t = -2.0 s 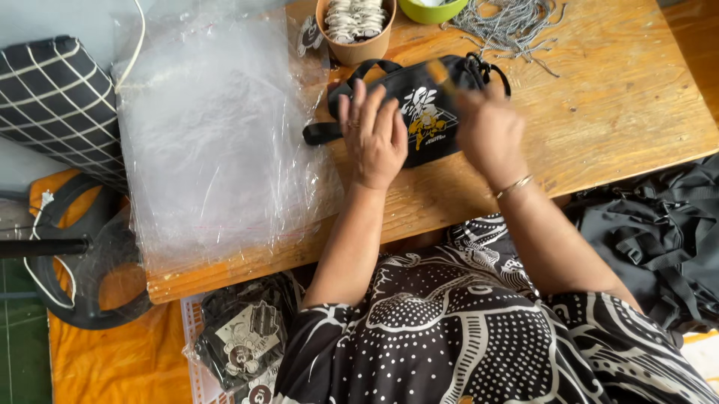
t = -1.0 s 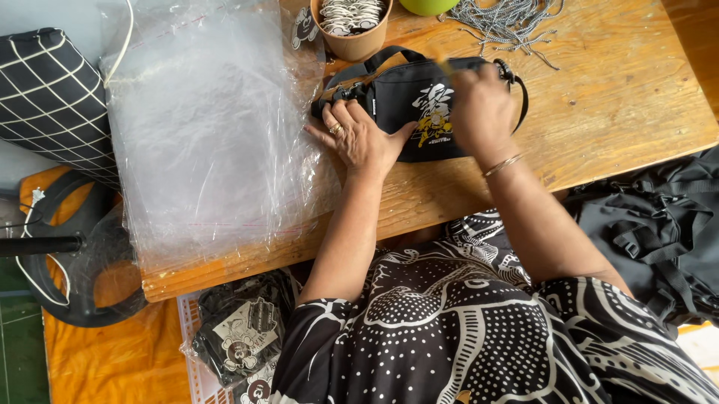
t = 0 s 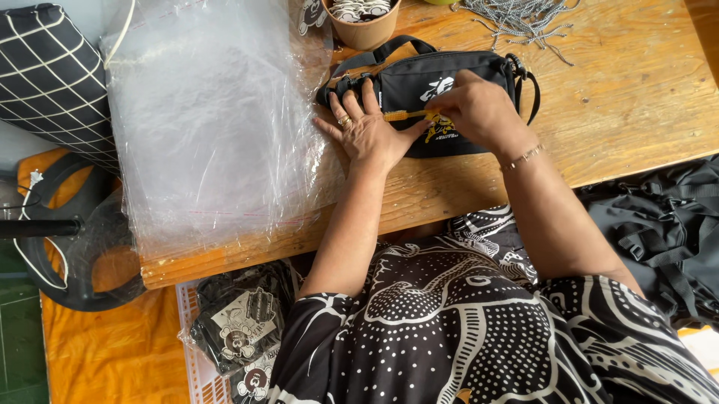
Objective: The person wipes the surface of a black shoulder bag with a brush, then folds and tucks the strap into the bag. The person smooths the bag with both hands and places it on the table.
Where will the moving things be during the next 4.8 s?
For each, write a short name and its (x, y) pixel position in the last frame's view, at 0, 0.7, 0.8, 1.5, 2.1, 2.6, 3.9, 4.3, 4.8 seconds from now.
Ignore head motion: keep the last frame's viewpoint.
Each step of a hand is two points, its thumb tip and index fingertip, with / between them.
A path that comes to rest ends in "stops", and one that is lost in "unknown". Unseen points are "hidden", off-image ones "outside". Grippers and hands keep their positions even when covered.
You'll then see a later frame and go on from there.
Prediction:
orange toothbrush: (420, 113) (440, 67) (418, 101) (419, 139) (427, 140) (448, 113) (494, 71) (498, 77) (491, 107)
left hand: (433, 123)/(364, 80) (431, 122)/(363, 82) (432, 120)/(363, 82) (399, 96)/(381, 75) (400, 97)/(381, 74) (418, 112)/(404, 87) (417, 114)/(394, 84) (417, 103)/(393, 83) (426, 106)/(393, 82)
right hand: (439, 111)/(427, 105) (463, 71)/(446, 65) (443, 101)/(424, 95) (438, 146)/(419, 136) (448, 148)/(432, 144) (461, 127)/(451, 122) (502, 84)/(498, 84) (508, 90)/(507, 89) (510, 127)/(503, 121)

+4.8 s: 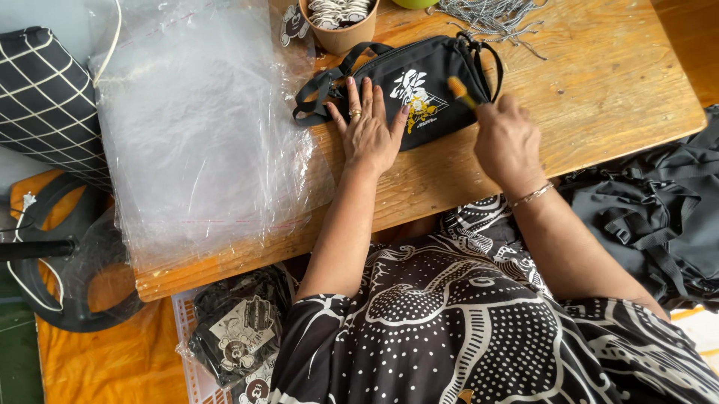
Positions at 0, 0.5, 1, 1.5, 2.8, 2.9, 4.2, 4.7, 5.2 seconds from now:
black shoulder bag with white and yellow print: (416, 94) (415, 94) (414, 94) (417, 98) (409, 101) (406, 101) (402, 105) (401, 112) (401, 122)
orange toothbrush: (471, 103) (478, 102) (483, 93) (470, 67) (475, 55) (484, 47) stops
left hand: (407, 105)/(375, 84) (401, 111)/(374, 89) (396, 116)/(374, 89) (396, 116)/(377, 88) (381, 130)/(375, 113) (381, 130)/(377, 113) (345, 83)/(343, 76) (353, 63)/(337, 49) (358, 38)/(361, 78)
right hand: (490, 121)/(484, 116) (489, 121)/(488, 115) (493, 112)/(491, 105) (493, 81)/(486, 83) (492, 62)/(497, 73) (447, 60)/(445, 50) (411, 65)/(418, 63) (400, 69)/(414, 80) (400, 63)/(411, 79)

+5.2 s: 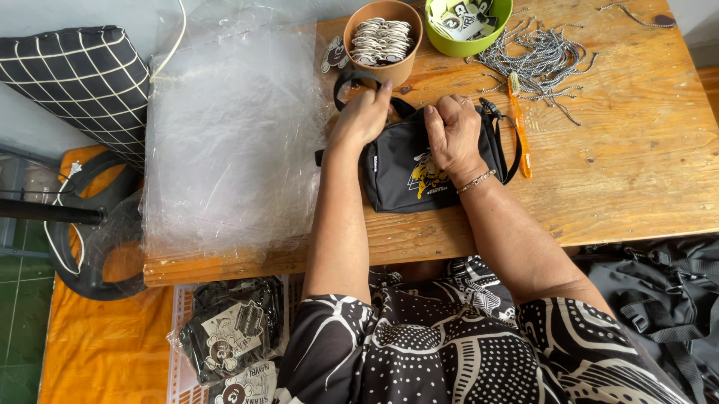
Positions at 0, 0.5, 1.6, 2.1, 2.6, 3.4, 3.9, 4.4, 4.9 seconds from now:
black shoulder bag with white and yellow print: (421, 163) (430, 165) (433, 182) (428, 171) (421, 178) stops
left hand: (391, 79)/(389, 115) (427, 120)/(401, 133) (425, 154)/(416, 149) (394, 153)/(391, 143) (387, 159)/(396, 146) (402, 114)/(403, 102) (413, 141)/(406, 121) (401, 122)/(389, 123) (380, 99)/(370, 103)
right hand: (429, 108)/(439, 123) (434, 103)/(423, 73) (421, 135)/(416, 120) (488, 70)/(483, 61) (581, 48)/(584, 7) (424, 123)/(455, 82) (473, 82)/(475, 55) (470, 89)/(470, 72) (431, 123)/(435, 108)

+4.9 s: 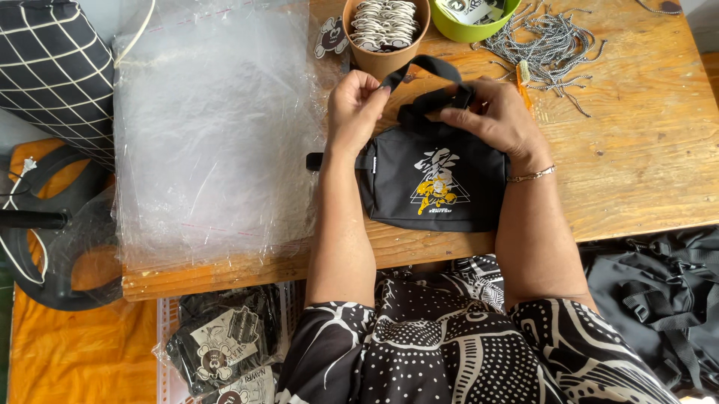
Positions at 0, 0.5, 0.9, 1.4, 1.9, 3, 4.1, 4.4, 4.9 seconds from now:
left hand: (388, 89)/(377, 94) (420, 116)/(404, 119) (382, 84)/(373, 94) (395, 98)/(390, 85) (401, 111)/(398, 114) (389, 126)/(386, 114) (391, 79)/(383, 87) (410, 94)/(405, 100) (425, 97)/(394, 108)
right hand: (444, 115)/(446, 99) (529, 61)/(519, 55) (442, 131)/(434, 115) (463, 79)/(473, 80) (468, 75)/(481, 78) (519, 80)/(521, 64) (467, 89)/(472, 84) (511, 80)/(505, 50) (526, 48)/(539, 31)

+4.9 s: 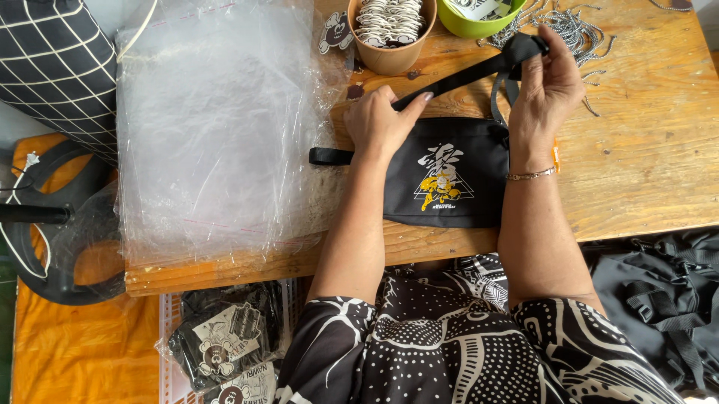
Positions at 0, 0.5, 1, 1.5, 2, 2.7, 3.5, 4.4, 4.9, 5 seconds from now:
black shoulder bag with white and yellow print: (442, 173) (441, 172) (434, 175) (434, 175) (436, 173) (430, 181) (437, 175) (430, 177) (434, 162) (440, 165)
left hand: (428, 95)/(396, 106) (433, 101)/(417, 104) (419, 99)/(422, 78) (425, 111)/(430, 102) (427, 108)/(420, 104) (421, 82)/(417, 101) (333, 75)/(337, 89) (336, 62)/(334, 70) (329, 68)/(335, 82) (325, 68)/(329, 81)
right hand: (530, 45)/(543, 28) (467, 68)/(454, 53) (441, 97)/(439, 84) (438, 99)/(440, 79) (465, 83)/(469, 72) (404, 121)/(409, 106) (525, 78)/(522, 72) (458, 102)/(472, 101) (503, 81)/(508, 74) (479, 88)/(503, 88)

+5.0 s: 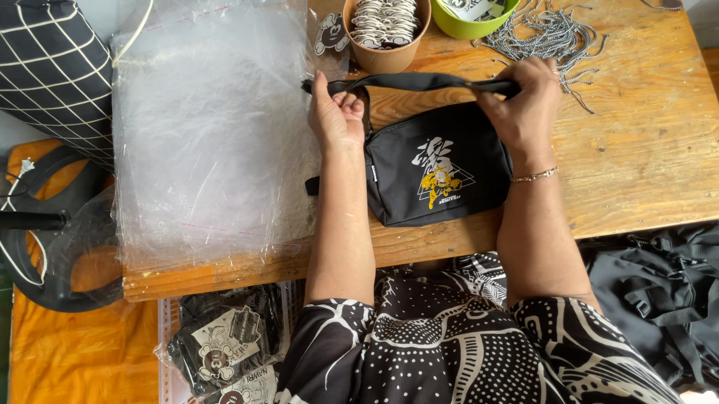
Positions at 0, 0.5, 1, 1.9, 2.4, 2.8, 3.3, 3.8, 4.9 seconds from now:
black shoulder bag with white and yellow print: (437, 165) (437, 174) (436, 175) (434, 171) (433, 177) (433, 180) (435, 172) (436, 172) (431, 173)
left hand: (320, 70)/(325, 83) (368, 66)/(369, 70) (335, 76)/(349, 74) (409, 85)/(399, 89) (399, 84)/(394, 76) (447, 110)/(438, 103) (410, 73)/(407, 75) (422, 84)/(407, 88) (402, 74)/(391, 64)
right hand: (473, 88)/(497, 88) (462, 123)/(463, 115) (483, 133)/(476, 110) (488, 106)/(481, 100) (477, 128)/(477, 114) (464, 121)/(467, 119) (491, 93)/(470, 91) (467, 96)/(457, 90) (455, 137)/(454, 119)

